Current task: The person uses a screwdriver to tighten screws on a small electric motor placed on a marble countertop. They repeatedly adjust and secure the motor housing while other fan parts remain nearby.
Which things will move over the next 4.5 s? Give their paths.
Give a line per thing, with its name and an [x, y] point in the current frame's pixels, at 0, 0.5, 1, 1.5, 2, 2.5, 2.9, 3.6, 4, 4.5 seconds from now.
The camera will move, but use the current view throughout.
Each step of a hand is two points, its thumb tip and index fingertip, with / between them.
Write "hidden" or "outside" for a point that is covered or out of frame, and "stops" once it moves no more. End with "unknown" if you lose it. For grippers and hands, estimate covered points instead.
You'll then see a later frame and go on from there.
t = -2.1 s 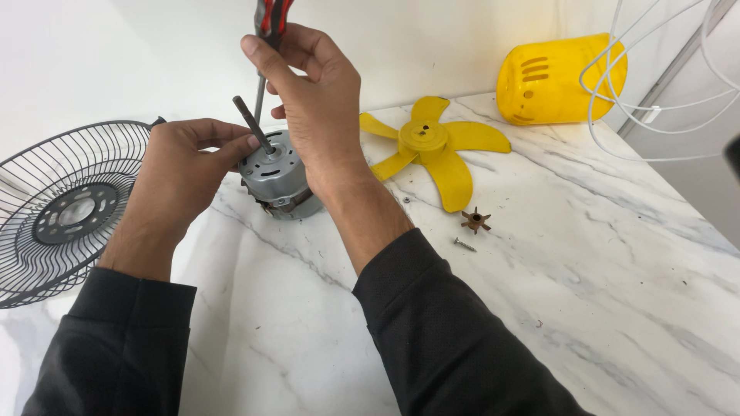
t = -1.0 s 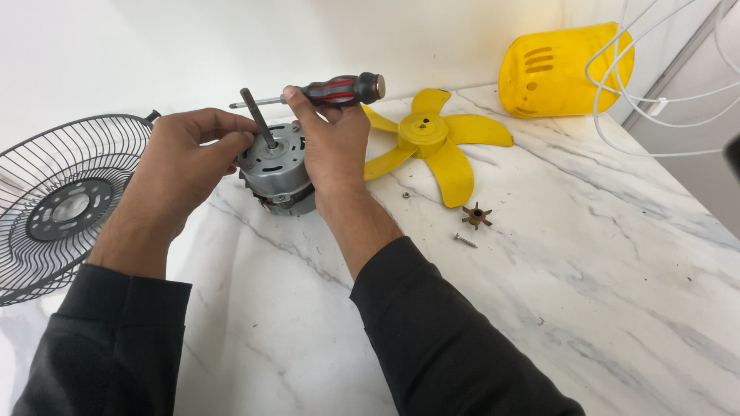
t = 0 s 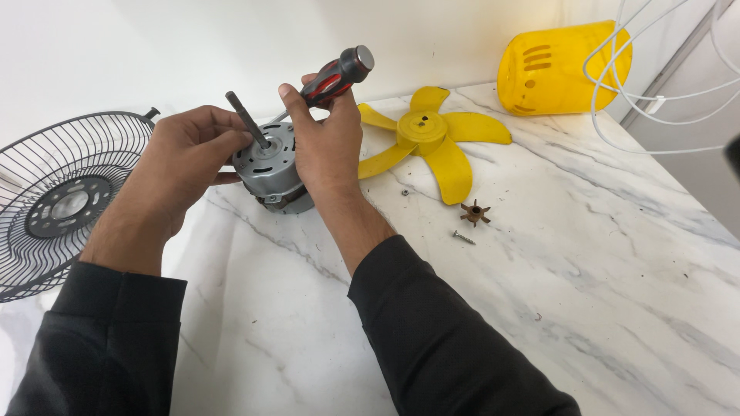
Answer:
red and black screwdriver: [312, 95] [313, 92] [317, 90] [332, 87] [317, 79] [315, 88] [305, 89] [310, 94] [359, 82] [324, 84]
grey electric motor: [274, 169] [273, 169] [274, 167] [278, 169] [278, 167] [276, 169] [270, 167] [265, 163] [263, 151] [245, 143]
left hand: [243, 137]/[252, 137] [245, 132]/[250, 138] [250, 127]/[244, 132] [245, 136]/[249, 129] [245, 135]/[253, 132] [250, 131]/[249, 125] [243, 131]/[228, 136] [278, 187]/[259, 129] [272, 167]/[235, 114] [247, 141]/[191, 96]
right hand: [280, 88]/[305, 83] [282, 87]/[306, 83] [284, 84]/[309, 80] [308, 72]/[337, 63] [293, 89]/[323, 46] [288, 86]/[314, 57] [279, 90]/[305, 61] [286, 86]/[317, 76] [339, 54]/[361, 56] [293, 63]/[329, 36]

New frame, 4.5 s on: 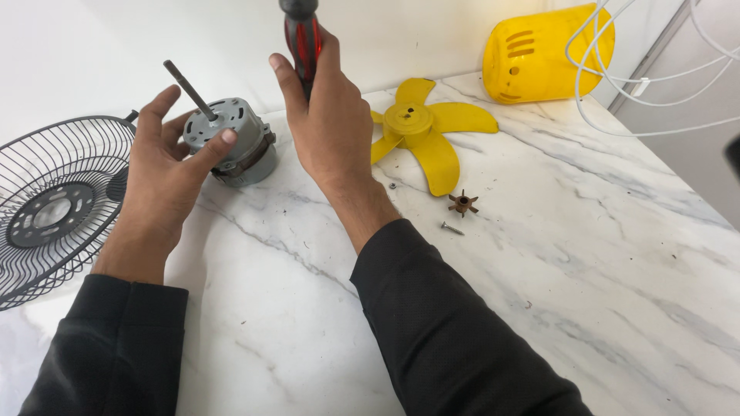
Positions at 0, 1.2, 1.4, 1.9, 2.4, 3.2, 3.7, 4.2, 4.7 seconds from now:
red and black screwdriver: [308, 81] [445, 53] [426, 62] [410, 73] [404, 75] [427, 67] [383, 72] [375, 75] [360, 76]
small brown star-shaped impeller: [462, 203] [431, 193] [425, 191] [350, 179] [342, 180] [354, 193] stops
small metal nut: [392, 185] [392, 185] [392, 185] [392, 185] [392, 185] [379, 174] [296, 128] [288, 134] [282, 132]
left hand: [232, 140]/[174, 96] [447, 221]/[450, 191] [432, 213]/[427, 195] [353, 190]/[356, 173] [341, 188]/[347, 174] [374, 180]/[367, 172] [290, 130]/[301, 134] [281, 135]/[287, 138] [273, 135]/[278, 138]
right hand: [274, 60]/[311, 33] [424, 20]/[429, 29] [404, 37]/[407, 48] [388, 44]/[391, 57] [375, 37]/[384, 60] [403, 29]/[398, 61] [380, 35]/[368, 58] [362, 42]/[354, 65] [343, 49]/[343, 61]

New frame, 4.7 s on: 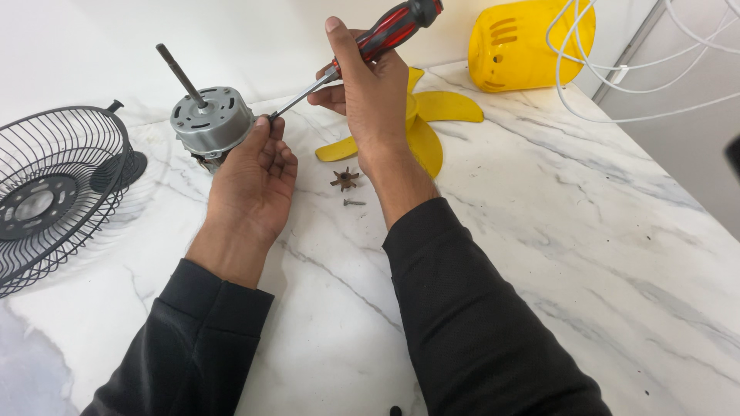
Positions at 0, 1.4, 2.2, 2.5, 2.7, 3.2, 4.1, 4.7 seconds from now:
red and black screwdriver: [350, 60] [357, 56] [313, 102] [299, 142] [304, 159] [302, 167] stops
left hand: [262, 121]/[266, 124] [253, 106]/[272, 113] [271, 83]/[280, 90] [282, 92]/[280, 86] [275, 99]/[272, 94] [224, 99]/[225, 90] [242, 111]/[243, 96] [154, 126]/[132, 91]
right hand: [332, 30]/[333, 45] [356, 23]/[349, 40] [292, 89]/[356, 46] [279, 137]/[312, 62] [292, 156]/[306, 100] [279, 127]/[294, 104] [251, 93]/[256, 99] [269, 174]/[262, 166]

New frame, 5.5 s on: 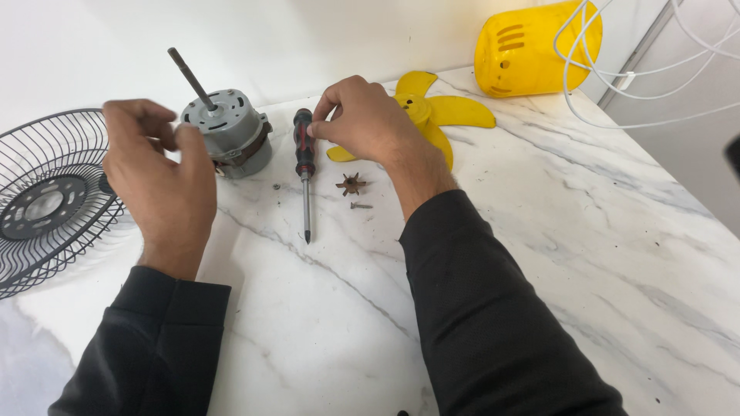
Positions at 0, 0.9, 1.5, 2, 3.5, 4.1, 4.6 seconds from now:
long metal screw: [361, 206] [360, 207] [352, 204] [335, 195] [265, 105] [282, 111] [271, 120]
left hand: [180, 129]/[162, 115] [344, 217]/[348, 204] [345, 213]/[341, 205] [328, 185]/[330, 179] [260, 106]/[272, 115] [257, 138]/[140, 99] [239, 153]/[189, 107]
right hand: [311, 132]/[320, 123] [308, 118]/[314, 119] [306, 123]/[312, 121] [310, 118]/[313, 118] [260, 116]/[263, 99] [276, 119]/[286, 104] [270, 118]/[279, 107]

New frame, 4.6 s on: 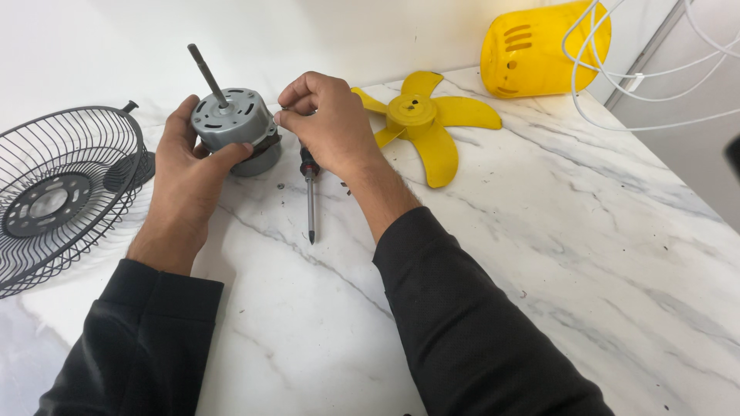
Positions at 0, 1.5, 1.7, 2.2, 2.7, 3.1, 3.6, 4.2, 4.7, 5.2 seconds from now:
red and black screwdriver: [310, 170] [306, 172] [307, 170] [320, 145] [296, 56] [277, 63] [278, 93] [272, 30] [246, 42] [234, 38]
left hand: [245, 151]/[195, 105] [241, 150]/[184, 94] [237, 151]/[183, 94] [219, 144]/[207, 151] [229, 140]/[228, 153] [230, 143]/[242, 150] [233, 142]/[247, 144] [238, 146]/[242, 154] stops
right hand: [275, 117]/[284, 105] [286, 163]/[307, 128] [292, 161]/[312, 125] [301, 125]/[320, 118] [292, 29]/[313, 13] [258, 53]/[278, 20] [261, 102]/[277, 83] [258, 23]/[276, 3] [230, 43]/[248, 17] [219, 51]/[234, 15]

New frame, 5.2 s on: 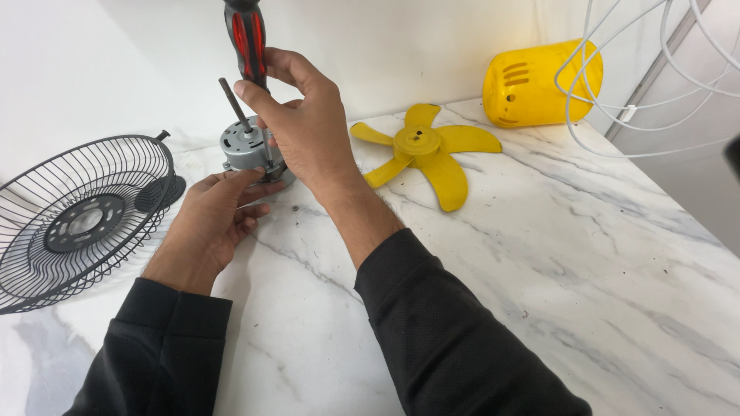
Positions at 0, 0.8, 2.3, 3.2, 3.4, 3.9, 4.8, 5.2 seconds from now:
red and black screwdriver: [257, 86] [255, 87] [268, 91] [270, 90] [272, 92] [265, 97] [260, 100] [254, 107]
left hand: [255, 172]/[255, 180] [258, 172]/[257, 179] [258, 168]/[257, 179] [261, 169]/[258, 179] [261, 169]/[258, 180] [261, 169]/[258, 181] [278, 164]/[269, 164] [265, 155]/[262, 154]
right hand: [241, 91]/[255, 59] [247, 94]/[254, 51] [255, 98]/[272, 43] [255, 101]/[275, 45] [264, 102]/[279, 41] [259, 109]/[268, 48] [245, 116]/[261, 88] [236, 122]/[255, 99]

